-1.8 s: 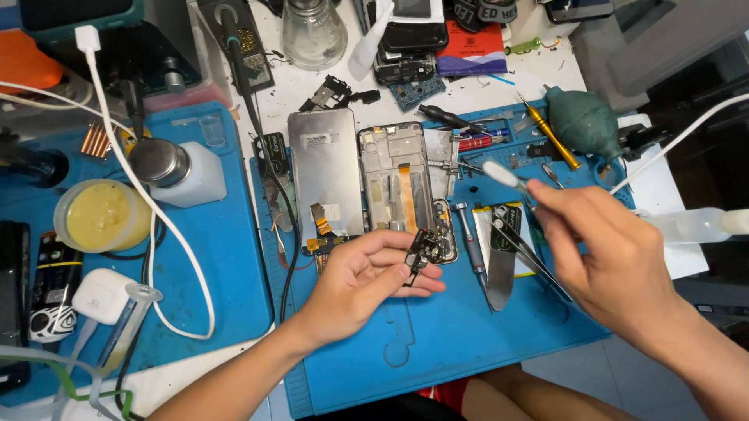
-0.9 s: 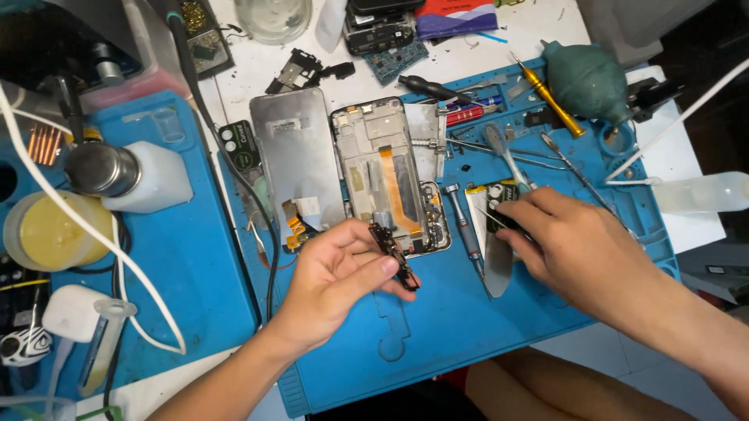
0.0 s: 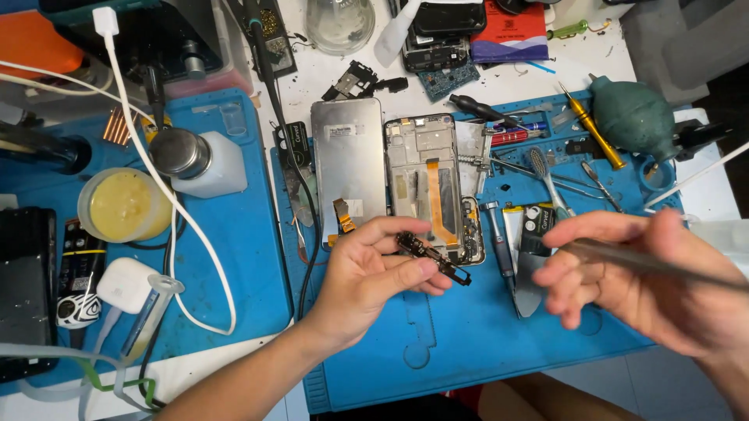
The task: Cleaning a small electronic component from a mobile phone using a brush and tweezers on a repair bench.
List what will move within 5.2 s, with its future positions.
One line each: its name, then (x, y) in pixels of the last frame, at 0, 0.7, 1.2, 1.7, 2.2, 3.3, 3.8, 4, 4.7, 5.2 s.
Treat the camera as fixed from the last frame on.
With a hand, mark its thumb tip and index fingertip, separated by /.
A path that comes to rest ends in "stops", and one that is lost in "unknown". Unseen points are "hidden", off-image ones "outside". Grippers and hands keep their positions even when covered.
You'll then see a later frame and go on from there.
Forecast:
small black phone circuit board: (433, 258) (463, 243) (456, 261) (446, 256) stops
long steel tweezers: (650, 264) (611, 243) (604, 277) (592, 276) (584, 276) (567, 263) (572, 276) (569, 277) (561, 291) (556, 297)
left hand: (429, 268)/(432, 224) (457, 263)/(459, 212) (448, 286)/(448, 241) (447, 279)/(443, 240) (446, 279)/(440, 244) (443, 274)/(438, 242) (446, 278)/(438, 246) (445, 279)/(437, 245) (444, 278)/(436, 248) (444, 279)/(438, 255)
right hand: (637, 240)/(546, 239) (526, 260)/(529, 224) (520, 283)/(533, 257) (518, 284)/(522, 263) (504, 285)/(512, 261) (494, 273)/(504, 253) (495, 281)/(507, 259) (493, 282)/(505, 260) (489, 284)/(501, 272) (484, 286)/(495, 277)

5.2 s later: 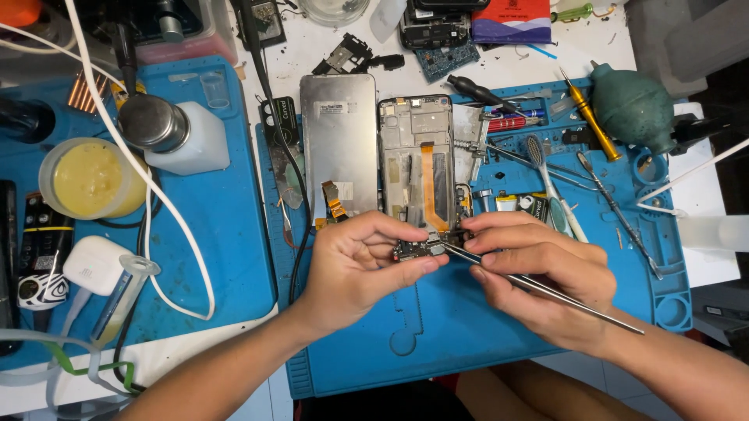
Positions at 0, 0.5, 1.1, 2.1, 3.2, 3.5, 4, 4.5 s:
long steel tweezers: (543, 288) (538, 301) (528, 307) (535, 298) (536, 304) (540, 307) stops
right hand: (471, 276)/(483, 266) (471, 277)/(482, 272) (470, 286)/(476, 274) (468, 281)/(472, 271) (469, 276)/(481, 277) (473, 276)/(487, 280) stops

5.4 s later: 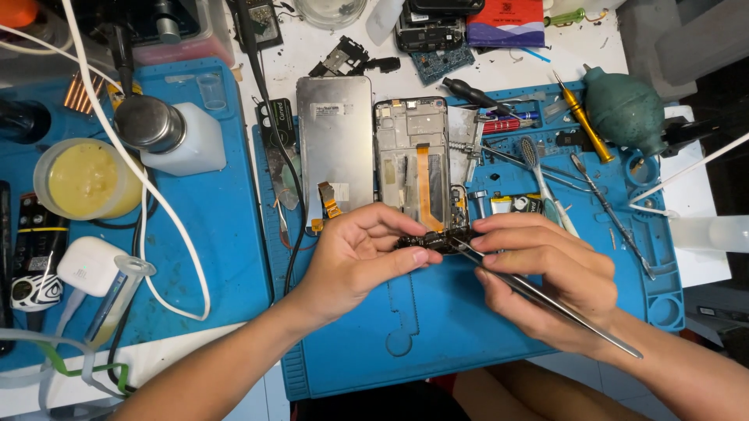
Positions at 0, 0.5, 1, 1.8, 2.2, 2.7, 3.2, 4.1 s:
small black phone circuit board: (435, 241) (434, 248) (432, 252) (420, 257) stops
long steel tweezers: (547, 299) (546, 308) (544, 310) (541, 240) (538, 242) (529, 244) stops
left hand: (423, 258)/(423, 236) (425, 258)/(425, 246) (425, 261)/(425, 249) (425, 259)/(439, 248) stops
right hand: (476, 273)/(488, 264) (470, 280)/(481, 276) (468, 285)/(478, 281) (482, 254)/(482, 252) (475, 254)/(480, 252) (469, 252)/(474, 247) stops

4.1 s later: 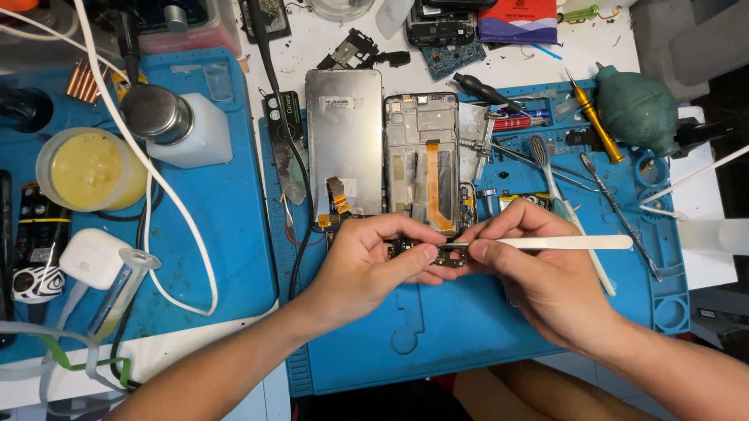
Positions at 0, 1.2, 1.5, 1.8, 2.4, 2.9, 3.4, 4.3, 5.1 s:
long steel tweezers: (537, 243) (538, 244) (539, 245) (538, 245) (554, 307) (550, 332) stops
left hand: (438, 250)/(447, 244) (439, 249)/(448, 244) (440, 251)/(448, 245) (439, 253)/(448, 236) (443, 274)/(452, 236) stops
right hand: (478, 247)/(486, 245) (478, 249)/(486, 245) (477, 249)/(485, 247) (477, 248)/(488, 246) (486, 286)/(504, 286) (480, 311)/(490, 295) stops

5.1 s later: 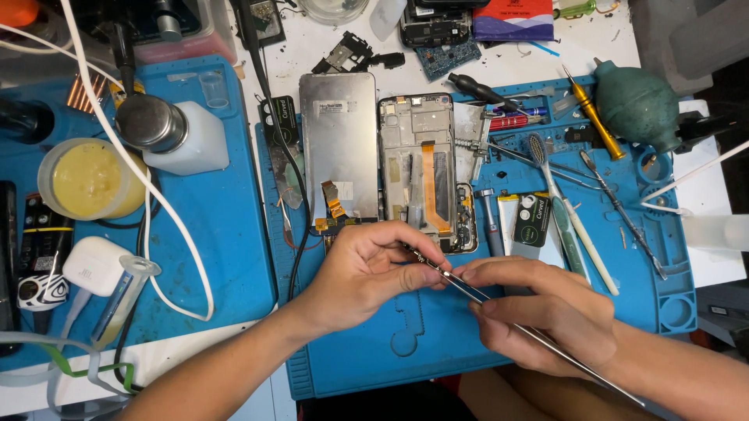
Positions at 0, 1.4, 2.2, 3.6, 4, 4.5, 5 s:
long steel tweezers: (544, 339) (543, 339) (544, 339) (558, 314) (556, 328) (557, 329) (556, 322)
left hand: (434, 276)/(441, 257) (434, 275)/(442, 257) (435, 276)/(441, 258) (431, 277)/(436, 258) (436, 283)/(445, 267) (436, 282)/(444, 268) (437, 279)/(431, 239)
right hand: (474, 315)/(484, 303) (474, 317)/(484, 305) (474, 314)/(482, 304) (486, 309)/(501, 293) (479, 316)/(496, 302) stops

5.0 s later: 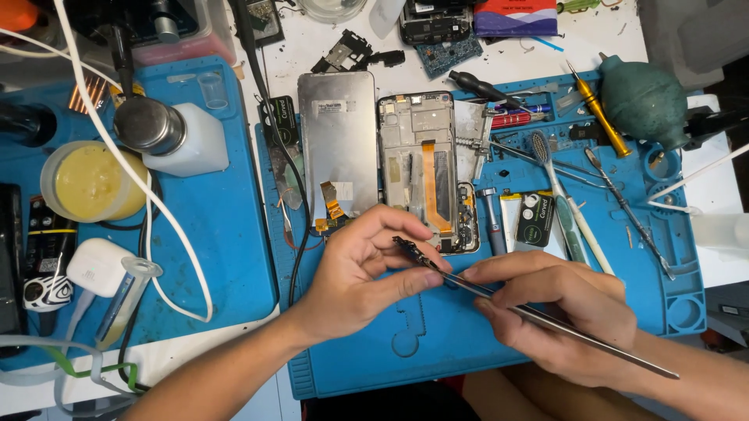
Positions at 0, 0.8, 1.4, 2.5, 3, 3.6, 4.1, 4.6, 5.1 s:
long steel tweezers: (557, 324) (562, 324) (563, 306) (562, 290) (547, 245) (557, 309) (526, 344) (499, 340) (493, 340)
left hand: (437, 280)/(430, 240) (428, 277)/(443, 200) (425, 277)/(428, 229) (424, 284)/(407, 241) (431, 268)/(413, 255) (426, 268)/(422, 235) (427, 278)/(448, 235) (432, 277)/(442, 247) (432, 275)/(438, 254)
right hand: (485, 310)/(497, 303) (487, 314)/(500, 306) (489, 296)/(503, 290) (492, 282)/(511, 273) (495, 255)/(509, 251) (487, 289)/(503, 280) (483, 326)/(490, 313) (462, 325)/(476, 320) (453, 324)/(467, 320)

